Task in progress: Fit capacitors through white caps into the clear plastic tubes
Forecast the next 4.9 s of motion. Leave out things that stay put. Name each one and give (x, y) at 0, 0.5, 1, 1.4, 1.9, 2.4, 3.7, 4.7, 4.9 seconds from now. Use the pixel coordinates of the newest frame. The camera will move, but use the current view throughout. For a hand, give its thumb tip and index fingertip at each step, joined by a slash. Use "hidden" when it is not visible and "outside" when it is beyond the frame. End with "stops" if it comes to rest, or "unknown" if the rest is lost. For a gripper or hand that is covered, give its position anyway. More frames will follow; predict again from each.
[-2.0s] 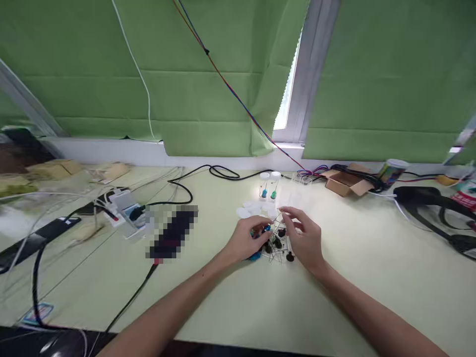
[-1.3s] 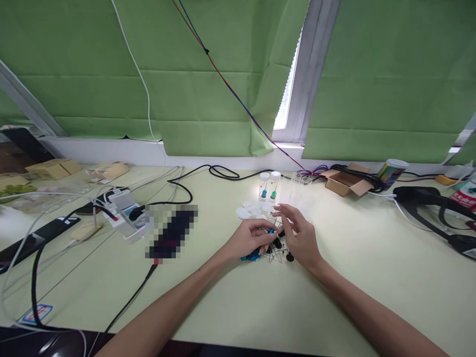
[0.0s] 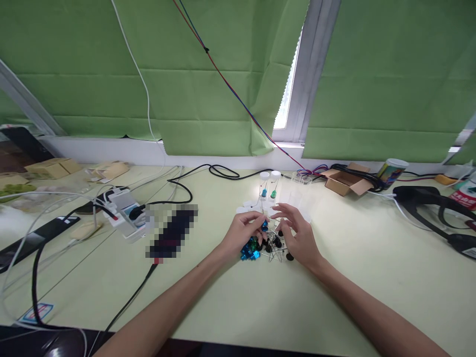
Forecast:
blue capacitor with wire lead: (265, 225) (258, 219) stops
left hand: (267, 216)/(270, 224) (260, 210)/(263, 213) (261, 210)/(262, 214) (259, 208)/(262, 215) (261, 211)/(263, 216) (259, 208)/(262, 217) stops
right hand: (284, 221)/(278, 206) (279, 219)/(274, 220) (274, 227)/(267, 227) (274, 226)/(267, 228) (274, 226)/(267, 228) (274, 225)/(270, 229) (266, 249)/(266, 250) stops

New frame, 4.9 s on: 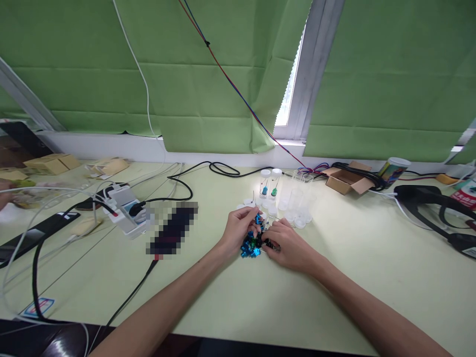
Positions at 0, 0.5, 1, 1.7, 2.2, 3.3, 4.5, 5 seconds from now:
blue capacitor with wire lead: (258, 218) (258, 218) (258, 218) (258, 219) (258, 219) (271, 232) stops
left hand: (260, 207)/(262, 217) (261, 208)/(262, 217) (260, 208)/(262, 217) (260, 207)/(262, 216) (260, 207)/(262, 217) (275, 220)/(276, 228) (275, 220)/(278, 227) (272, 217)/(271, 230)
right hand: (266, 246)/(264, 249) (265, 245)/(264, 249) (265, 243)/(266, 250) (266, 243)/(266, 249) (265, 238)/(267, 245) (275, 223)/(273, 228) stops

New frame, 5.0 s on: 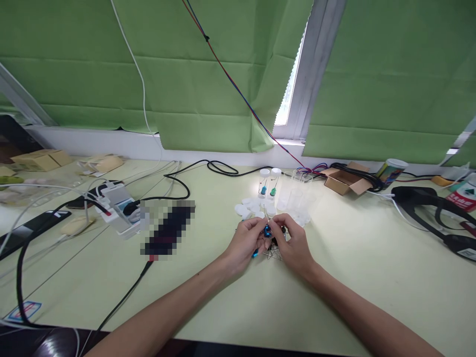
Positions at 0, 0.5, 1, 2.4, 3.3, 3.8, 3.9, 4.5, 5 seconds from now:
blue capacitor with wire lead: (267, 231) (266, 231) (266, 229) (256, 220) stops
left hand: (271, 218)/(270, 231) (271, 216)/(267, 233) (267, 214)/(269, 228) (259, 207)/(260, 217) stops
right hand: (273, 223)/(272, 229) (272, 223)/(271, 228) (275, 221)/(272, 221) (274, 223)/(268, 221) (279, 222)/(266, 220) (275, 218)/(272, 223) (276, 218)/(272, 221) stops

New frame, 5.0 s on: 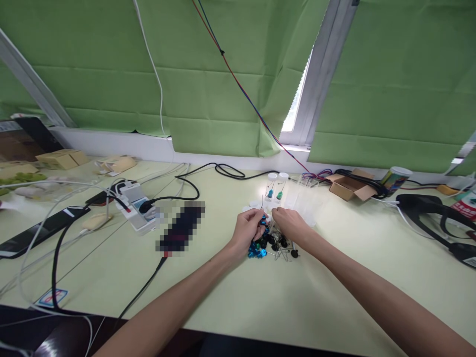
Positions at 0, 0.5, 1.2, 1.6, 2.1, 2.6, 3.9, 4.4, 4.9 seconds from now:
blue capacitor with wire lead: (263, 221) (263, 222) (264, 222) (265, 223) (266, 224) (265, 223) (265, 227) stops
left hand: (267, 208)/(267, 219) (267, 209)/(266, 219) (270, 212)/(268, 222) (271, 213)/(269, 222) (272, 213)/(269, 223) (271, 213)/(269, 223) (271, 216)/(271, 228) (272, 218)/(272, 227) (275, 221)/(274, 232)
right hand: (285, 225)/(277, 220) (288, 227)/(280, 222) (287, 216)/(284, 218) (285, 218)/(281, 219) (285, 218)/(281, 220) (286, 217)/(282, 221) (294, 218)/(280, 220) stops

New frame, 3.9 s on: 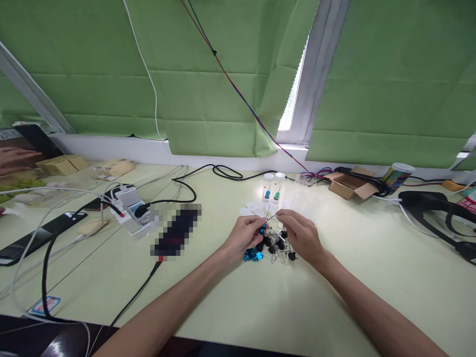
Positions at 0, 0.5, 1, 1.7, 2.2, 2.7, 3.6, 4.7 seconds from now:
blue capacitor with wire lead: (262, 229) (262, 229) (264, 232) (263, 231) (264, 232) (264, 228) (266, 217) (266, 219)
left hand: (268, 218)/(268, 230) (268, 220)/(269, 230) (271, 223)/(270, 235) (271, 218)/(270, 230) (271, 217)/(268, 232) (269, 215)/(268, 230) (272, 220)/(270, 217) (272, 221)/(272, 218)
right hand: (290, 219)/(277, 223) (290, 220)/(277, 223) (291, 220)/(278, 223) (280, 224)/(281, 232) (275, 229)/(275, 238) (272, 231)/(268, 238) (284, 215)/(285, 220) (285, 212)/(283, 214)

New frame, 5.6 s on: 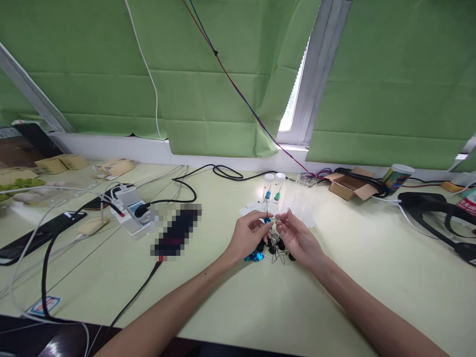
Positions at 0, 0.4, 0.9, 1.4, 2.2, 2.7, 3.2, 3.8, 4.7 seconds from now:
right hand: (289, 210)/(285, 216) (290, 209)/(286, 217) (289, 209)/(289, 221) (289, 211)/(287, 217) (283, 214)/(285, 230) (283, 213)/(290, 232) (282, 214)/(282, 213) (283, 214)/(282, 219) (283, 214)/(286, 227)

